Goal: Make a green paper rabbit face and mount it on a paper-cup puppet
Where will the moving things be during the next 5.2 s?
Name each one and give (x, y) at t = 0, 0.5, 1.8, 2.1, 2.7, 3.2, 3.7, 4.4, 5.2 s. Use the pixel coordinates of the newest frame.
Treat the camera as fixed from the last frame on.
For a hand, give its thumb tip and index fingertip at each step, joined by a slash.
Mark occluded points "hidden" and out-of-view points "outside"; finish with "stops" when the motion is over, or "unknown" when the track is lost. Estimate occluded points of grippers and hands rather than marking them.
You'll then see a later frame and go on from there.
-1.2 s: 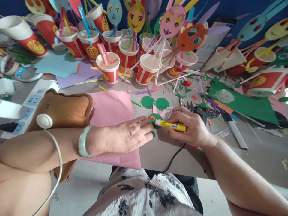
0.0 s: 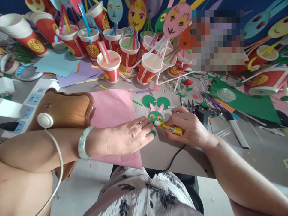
yellow glue tube: (171, 128) (171, 128) (171, 126) (171, 126) (179, 123) (172, 126) (171, 127) (207, 93) (203, 99)
right hand: (164, 127)/(167, 128) (164, 128)/(167, 128) (164, 127)/(165, 127) (165, 126)/(167, 127) (169, 123)/(174, 122) (165, 126)/(167, 126) (166, 126)/(168, 126) (200, 97)/(200, 88) (179, 116)/(184, 118)

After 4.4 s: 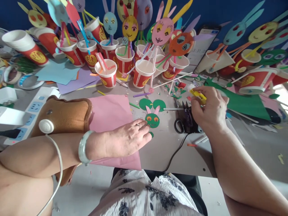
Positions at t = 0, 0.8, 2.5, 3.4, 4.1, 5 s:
yellow glue tube: (198, 95) (196, 101) stops
left hand: (139, 137)/(142, 139) (143, 135)/(144, 139) (143, 133)/(147, 135) (142, 132)/(149, 133) (138, 134)/(144, 138) (141, 135)/(146, 135)
right hand: (192, 98)/(192, 90) (173, 117)/(177, 119) (158, 122)/(159, 127) (157, 124)/(156, 127) (164, 125)/(159, 126) (161, 127)/(154, 127)

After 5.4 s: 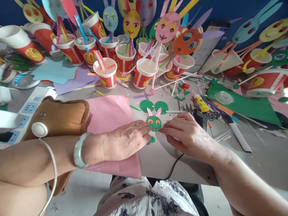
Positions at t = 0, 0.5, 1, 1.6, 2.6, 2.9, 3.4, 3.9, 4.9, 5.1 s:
left hand: (139, 139)/(144, 141) (139, 139)/(145, 140) (141, 140)/(144, 140) (141, 139)/(144, 140) (140, 139)/(145, 140) (141, 139)/(144, 140) (141, 139)/(145, 140) (143, 139)/(145, 140) (146, 148)/(145, 141) (149, 152)/(146, 141)
right hand: (167, 130)/(159, 131) (167, 131)/(155, 130) (161, 134)/(158, 136) (167, 129)/(158, 129) (165, 133)/(156, 131) (165, 133)/(156, 131) (165, 133)/(156, 131) (169, 132)/(157, 131) (175, 121)/(174, 125) (175, 120)/(175, 126)

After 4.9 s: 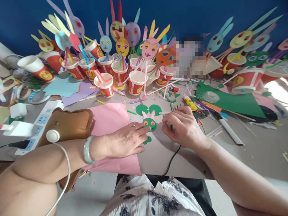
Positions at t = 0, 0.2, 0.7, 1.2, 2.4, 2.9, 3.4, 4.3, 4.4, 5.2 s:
right hand: (165, 120)/(164, 124) (165, 120)/(165, 124) (167, 118)/(166, 122) (166, 118)/(164, 123) (157, 130)/(150, 131) (159, 130)/(149, 130) (159, 130)/(151, 131) (158, 130)/(150, 131) (158, 130)/(150, 131) (159, 130)/(149, 129)

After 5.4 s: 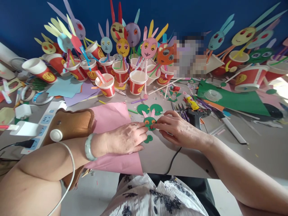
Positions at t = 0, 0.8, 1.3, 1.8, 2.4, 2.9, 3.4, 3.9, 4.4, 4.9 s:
red paper cup with pink straws: (106, 85) (106, 85) (106, 85) (106, 85) (106, 85) (106, 85) (105, 83) (104, 80) (167, 118) (164, 122)
left hand: (143, 146)/(142, 139) (146, 134)/(141, 130) (143, 138)/(129, 140) (119, 129)/(112, 131) (116, 119)/(109, 123) (114, 113)/(111, 115) unknown
right hand: (160, 129)/(150, 129) (164, 114)/(167, 118) (160, 116)/(162, 120) (157, 117)/(160, 121) (158, 114)/(157, 114) (160, 127)/(157, 125) (174, 126)/(171, 127) (173, 129)/(170, 129) (199, 135)/(198, 122) (170, 133)/(174, 108)

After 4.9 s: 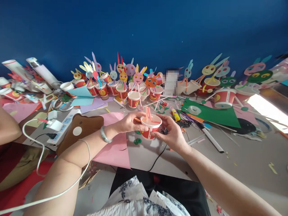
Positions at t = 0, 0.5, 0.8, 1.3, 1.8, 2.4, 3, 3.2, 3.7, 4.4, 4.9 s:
red paper cup with pink straws: (151, 127) (148, 131) (146, 131) (145, 130) (145, 130) (143, 128) (144, 130) (144, 130) (145, 130) (145, 133) (145, 132)
left hand: (150, 129)/(153, 120) (147, 119)/(146, 120) (147, 120)/(145, 121) (147, 119)/(144, 120) (146, 119)/(143, 119) (146, 116)/(142, 118) (147, 121)/(144, 120) (147, 120)/(144, 121) (148, 121)/(151, 120) (149, 123)/(145, 122) (147, 121)/(143, 124)
right hand: (150, 132)/(155, 116) (148, 137)/(151, 121) (146, 137)/(150, 121) (153, 128)/(154, 125) (154, 126)/(155, 128) (153, 127)/(157, 131) (152, 128)/(153, 129) (153, 127)/(155, 130) (154, 131)/(155, 133) (154, 133)/(156, 137) (153, 134)/(154, 138)

